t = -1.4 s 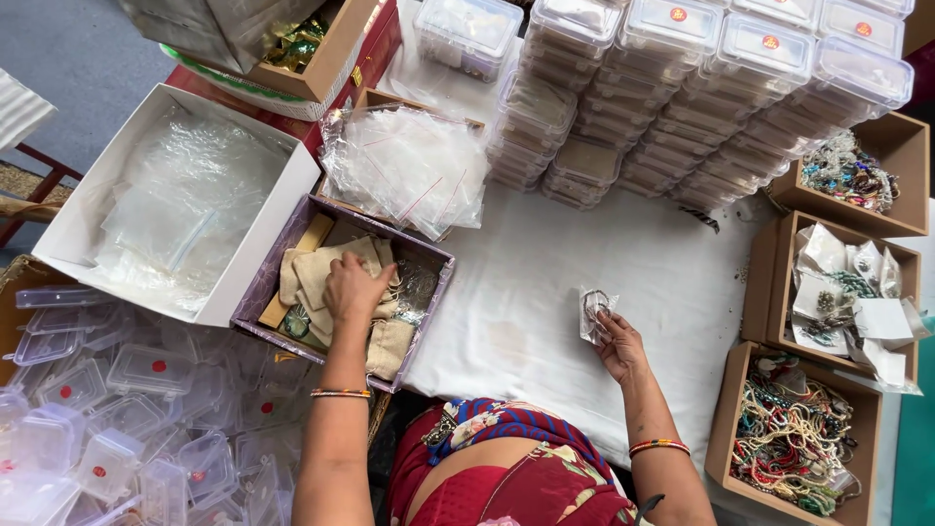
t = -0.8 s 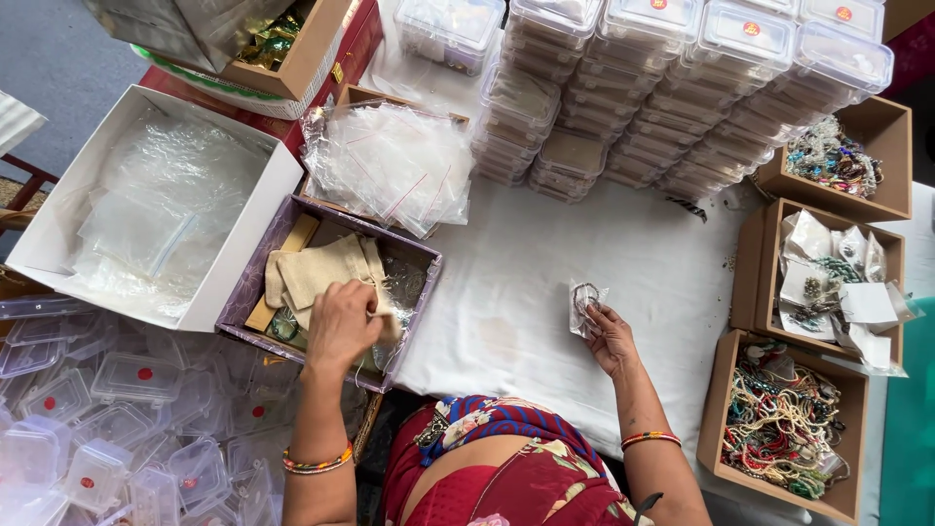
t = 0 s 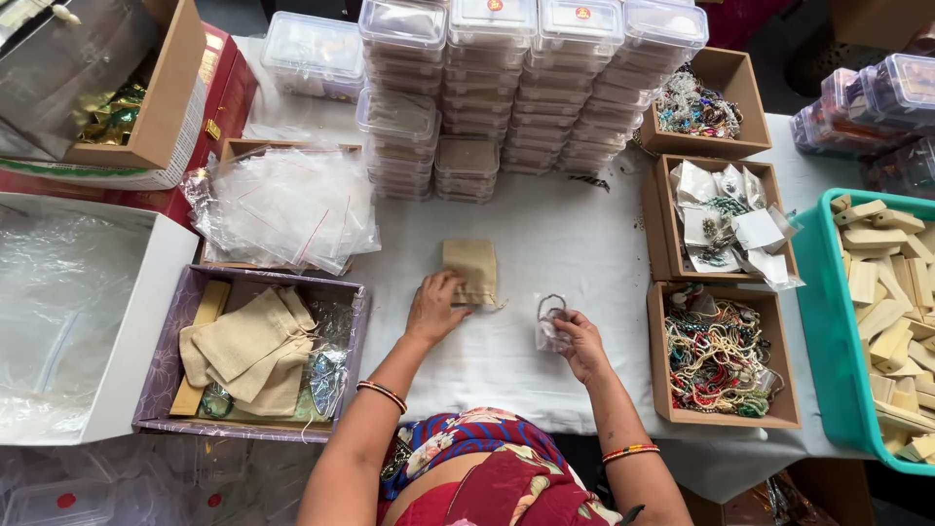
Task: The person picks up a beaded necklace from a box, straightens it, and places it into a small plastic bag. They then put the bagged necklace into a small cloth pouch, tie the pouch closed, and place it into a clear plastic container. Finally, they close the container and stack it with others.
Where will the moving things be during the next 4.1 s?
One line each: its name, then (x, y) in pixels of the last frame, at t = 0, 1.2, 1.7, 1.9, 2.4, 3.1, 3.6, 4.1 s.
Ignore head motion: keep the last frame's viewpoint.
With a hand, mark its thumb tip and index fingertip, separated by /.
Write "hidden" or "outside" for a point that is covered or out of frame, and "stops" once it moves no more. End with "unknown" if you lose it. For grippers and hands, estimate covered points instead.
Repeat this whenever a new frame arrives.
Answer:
beaded necklace in small clear plastic bag: (552, 323) (508, 310) (499, 334) (502, 339) (500, 319) (503, 321) (498, 316) hidden
beige cloth drawstring pouch: (470, 272) (481, 275) (479, 279) (480, 276) (489, 267) (488, 277) (482, 277) (481, 282)
left hand: (464, 309)/(456, 278) (475, 310)/(483, 292) (486, 310)/(486, 298) (494, 309)/(500, 297) (468, 308)/(475, 286) (485, 317)/(472, 289) (480, 320)/(463, 283) (475, 326)/(460, 288)
right hand: (558, 319)/(558, 312) (518, 312)/(517, 304) (499, 322)/(498, 322) (497, 317)/(492, 325) (505, 309)/(504, 299) (506, 307)/(512, 304) (503, 303)/(519, 298) (496, 318)/(493, 293)

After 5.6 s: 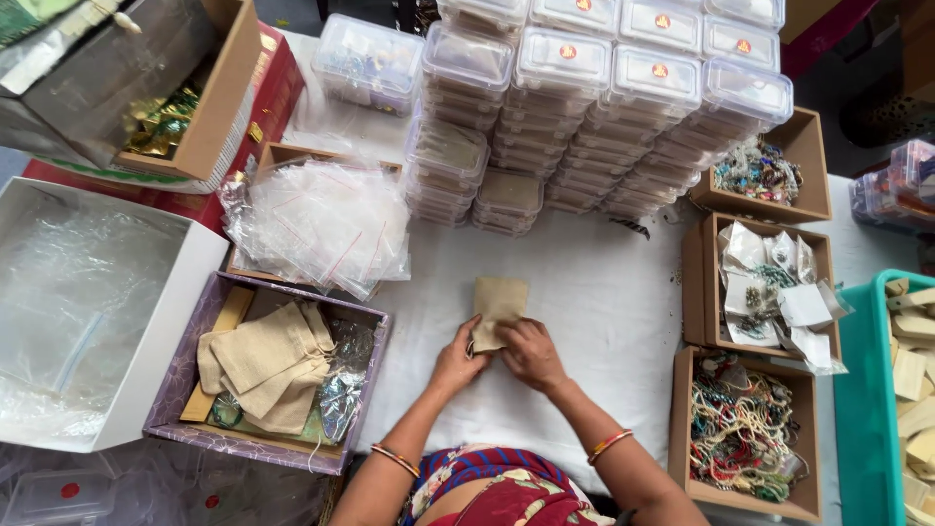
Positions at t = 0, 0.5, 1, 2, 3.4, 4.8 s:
beige cloth drawstring pouch: (498, 310) (497, 311) (495, 307) (504, 298) (497, 327) (503, 339)
left hand: (480, 351)/(474, 312) (480, 331)/(482, 323) (479, 337)/(493, 323) (490, 319)/(507, 306) (479, 353)/(487, 349) (497, 321)/(500, 310)
right hand: (509, 346)/(502, 327) (525, 346)/(523, 333) (534, 332)/(534, 330) (508, 324)/(507, 315) (512, 358)/(503, 358) (519, 333)/(518, 315)

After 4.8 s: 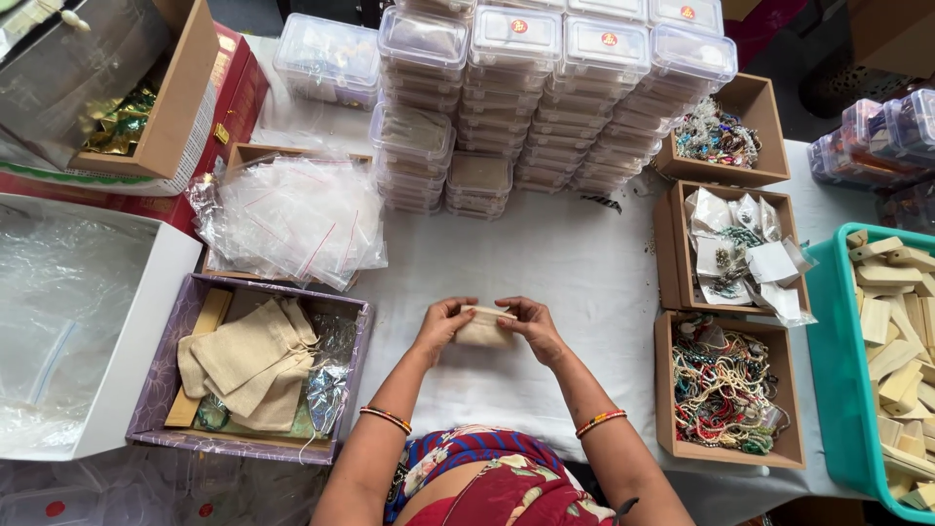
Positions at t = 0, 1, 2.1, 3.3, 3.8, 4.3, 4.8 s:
beige cloth drawstring pouch: (484, 326) (492, 321) (512, 341) (545, 360) (529, 353) (510, 336) (485, 320)
left hand: (475, 309)/(478, 298) (496, 328)/(461, 291) (512, 355)/(504, 332) (550, 375)/(536, 356) (540, 363)/(526, 347) (524, 343)/(509, 328) (498, 332)/(488, 312)
right hand: (498, 319)/(497, 301) (507, 310)/(501, 309) (534, 326)/(540, 322) (570, 322)/(566, 313) (547, 350)/(547, 333) (525, 335)/(527, 319) (502, 319)/(505, 301)

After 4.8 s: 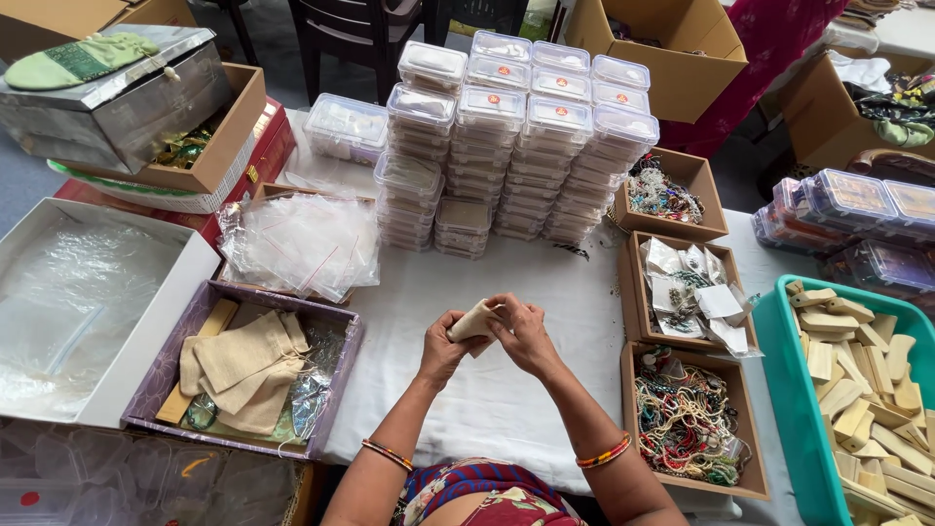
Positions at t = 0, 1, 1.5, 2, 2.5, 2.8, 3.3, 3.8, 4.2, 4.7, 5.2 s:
beige cloth drawstring pouch: (473, 324) (489, 319) (473, 308) (542, 317) (535, 327) (533, 327) (536, 324) (540, 337) (567, 335) (573, 345) (500, 318)
clear plastic container with hinged lid: hidden hidden hidden hidden hidden hidden (95, 525) (449, 330) (502, 310) (497, 312) (495, 328)
left hand: (485, 337)/(477, 320) (494, 343)/(497, 324) (478, 326)/(450, 307) (122, 490)/outside outside outside/(242, 524) (177, 515)/(43, 522) (444, 372)/(439, 349) (495, 325)/(491, 312) (498, 338)/(499, 343) (471, 345)/(471, 338)
right hand: (488, 322)/(492, 306) (500, 299)/(494, 301) (484, 313)/(471, 317) (552, 315)/(543, 316) (545, 322)/(536, 324) (544, 322)/(536, 326) (548, 320)/(539, 324) (552, 334)/(542, 338) (577, 335)/(571, 330) (581, 348)/(579, 345) (512, 324)/(512, 312)

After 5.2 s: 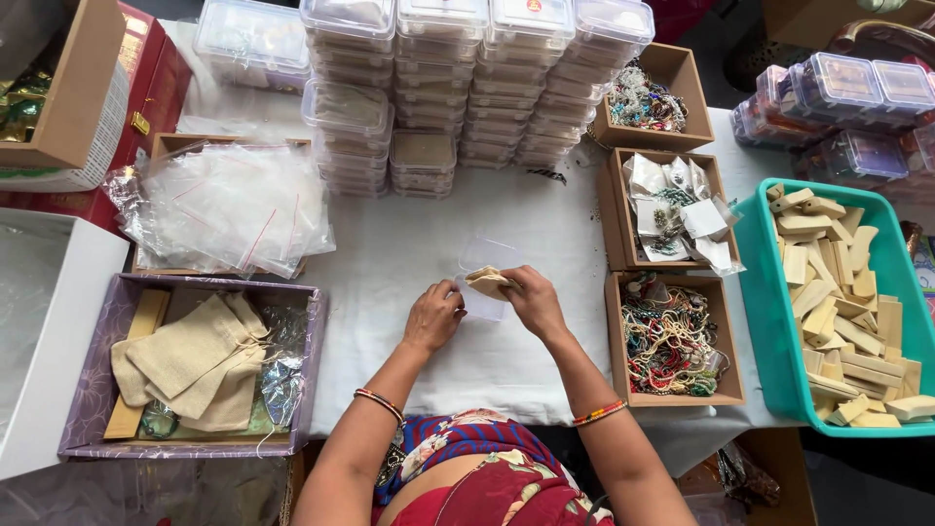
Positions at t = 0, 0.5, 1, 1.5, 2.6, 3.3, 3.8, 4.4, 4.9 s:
beige cloth drawstring pouch: (489, 282) (479, 303) (488, 305) (490, 307) (483, 313) (482, 304) hidden hidden hidden
clear plastic container with hinged lid: (484, 292) (485, 295) (491, 293) (494, 294) (484, 311) (483, 303) (445, 159) stops
left hand: (460, 313)/(459, 307) (464, 321)/(470, 298) (476, 317)/(473, 303) (485, 312)/(483, 293) (466, 332)/(469, 307) (447, 305)/(430, 264) (428, 306)/(407, 280) stops
right hand: (503, 287)/(501, 274) (494, 294)/(478, 285) (495, 310)/(492, 304) (494, 316)/(497, 297) (492, 339)/(504, 324) (494, 330)/(501, 299) (459, 189)/(466, 153) (464, 189)/(459, 161) (472, 189)/(462, 164)

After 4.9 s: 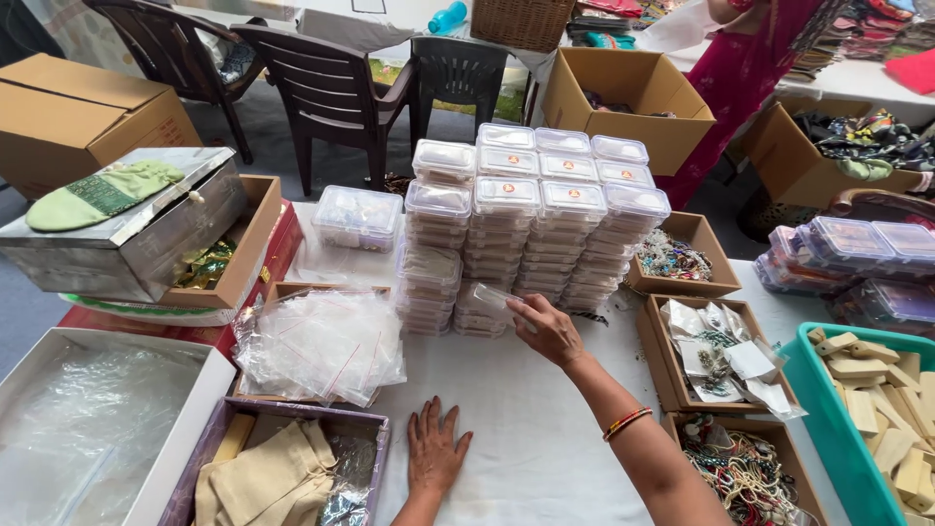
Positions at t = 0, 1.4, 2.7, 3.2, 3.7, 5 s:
clear plastic container with hinged lid: (492, 300) (492, 295) (479, 279) stops
left hand: (470, 433)/(452, 406) (468, 435)/(450, 409) (465, 429)/(448, 402) (453, 423)/(437, 396) (453, 423)/(437, 396) (605, 462)/(596, 429)
right hand: (517, 320)/(508, 299) (516, 306)/(509, 285) (495, 419)/(500, 388) (765, 438)/(777, 432) (777, 504)/(780, 500) (765, 488)/(765, 484)

